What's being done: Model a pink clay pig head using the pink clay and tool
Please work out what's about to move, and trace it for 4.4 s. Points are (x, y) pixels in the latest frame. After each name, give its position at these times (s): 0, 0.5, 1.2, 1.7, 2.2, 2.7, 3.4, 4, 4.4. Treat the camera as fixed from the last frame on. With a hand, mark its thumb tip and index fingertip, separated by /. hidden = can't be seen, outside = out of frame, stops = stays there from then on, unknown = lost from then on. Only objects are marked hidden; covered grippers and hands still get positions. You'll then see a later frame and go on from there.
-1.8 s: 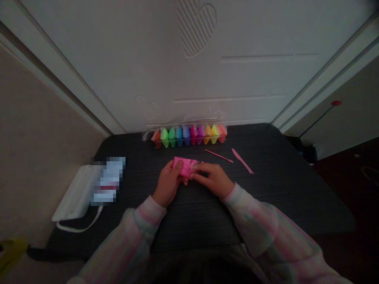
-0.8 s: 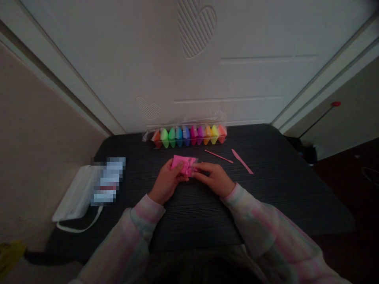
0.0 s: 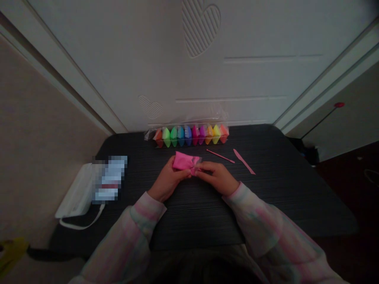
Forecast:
pink clay packet: (187, 163) (189, 164) (189, 162) (190, 163) (189, 165) (190, 166) (191, 166) (181, 160) (174, 155)
left hand: (193, 171)/(187, 159) (196, 174)/(191, 161) (193, 172)/(191, 161) (195, 175)/(195, 162) (196, 178)/(196, 167) (188, 163)/(188, 167) (188, 164)/(190, 167) (181, 158)/(181, 161) (172, 153)/(174, 156)
right hand: (195, 174)/(190, 172) (195, 175)/(194, 178) (196, 178)/(192, 175) (196, 176)/(193, 176) (196, 177)/(194, 178) (196, 174)/(196, 179) (197, 177)/(194, 178) (201, 166)/(198, 167) (211, 158)/(204, 153)

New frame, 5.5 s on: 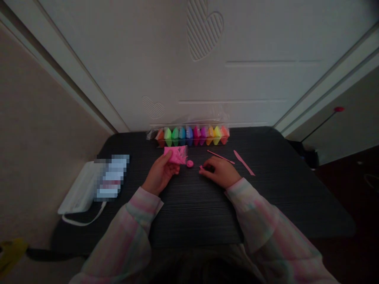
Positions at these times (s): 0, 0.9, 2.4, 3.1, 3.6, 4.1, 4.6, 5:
pink clay packet: (176, 155) (190, 163) (199, 173) (196, 169) (197, 172) (196, 176) (195, 177) (196, 173)
left hand: (173, 152)/(176, 158) (190, 165)/(188, 165) (195, 182)/(196, 164) (194, 177)/(191, 162) (192, 174)/(193, 161) (199, 177)/(195, 180) (202, 185)/(199, 179) (200, 180)/(196, 177)
right hand: (200, 172)/(204, 169) (200, 167)/(199, 168) (204, 164)/(202, 164) (199, 175)/(197, 161) (204, 168)/(200, 165) (208, 172)/(206, 174) (201, 171)/(202, 174) (204, 166)/(202, 169)

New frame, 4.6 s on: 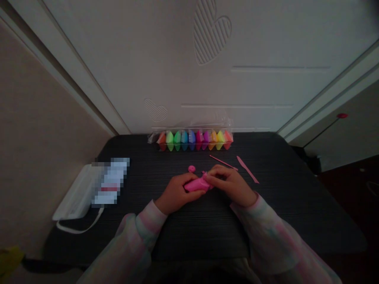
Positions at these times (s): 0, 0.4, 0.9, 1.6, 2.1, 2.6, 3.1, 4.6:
pink clay packet: (198, 184) (198, 180) (193, 182) (191, 185) (190, 191) (187, 190) stops
left hand: (205, 193)/(201, 186) (203, 187)/(198, 183) (196, 181)/(194, 179) (188, 183)/(190, 185) (190, 191)/(187, 193) (190, 191)/(186, 191) (187, 192)/(182, 193) (190, 192)/(186, 189)
right hand: (205, 178)/(205, 182) (208, 173)/(205, 176) (204, 187)/(200, 184) (197, 187)/(200, 195) (196, 196)/(198, 201) (193, 199)/(201, 204) (191, 206)/(201, 208) (190, 198)/(194, 203)

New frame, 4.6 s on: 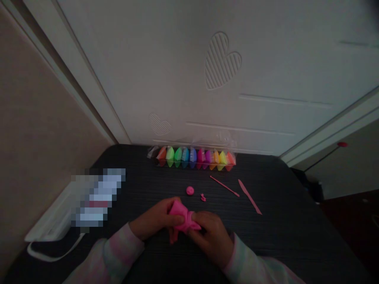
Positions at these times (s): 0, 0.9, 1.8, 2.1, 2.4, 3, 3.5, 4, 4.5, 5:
pink clay packet: (183, 217) (180, 221) (156, 183) (157, 182) (161, 185) (158, 188) (151, 190) stops
left hand: (187, 222)/(183, 216) (184, 229)/(177, 239) (160, 179)/(157, 189) (161, 179)/(156, 187) (159, 177)/(159, 184) (154, 175)/(150, 176) (149, 177)/(150, 176) (155, 178)/(156, 173) (196, 176)/(196, 162) (214, 202)/(215, 187)
right hand: (187, 228)/(191, 234) (184, 240)/(183, 246) (224, 188)/(223, 190) (226, 187)/(220, 186) (236, 182)/(227, 197) (198, 199)/(199, 193) (217, 188)/(213, 187) (217, 185)/(209, 176) unknown

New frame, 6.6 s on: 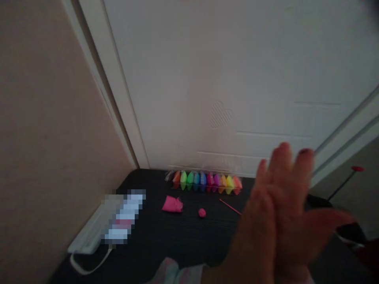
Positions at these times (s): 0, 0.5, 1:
left hand: (297, 257)/(280, 207) (209, 182)/(214, 168) (212, 178)/(211, 168)
right hand: (378, 208)/(332, 149) (177, 223)/(178, 181) (311, 240)/(270, 170)

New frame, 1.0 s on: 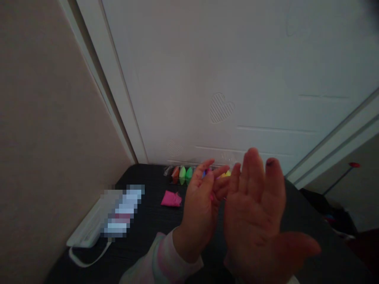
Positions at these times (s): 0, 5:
right hand: (323, 235)/(278, 162) (203, 260)/(216, 184)

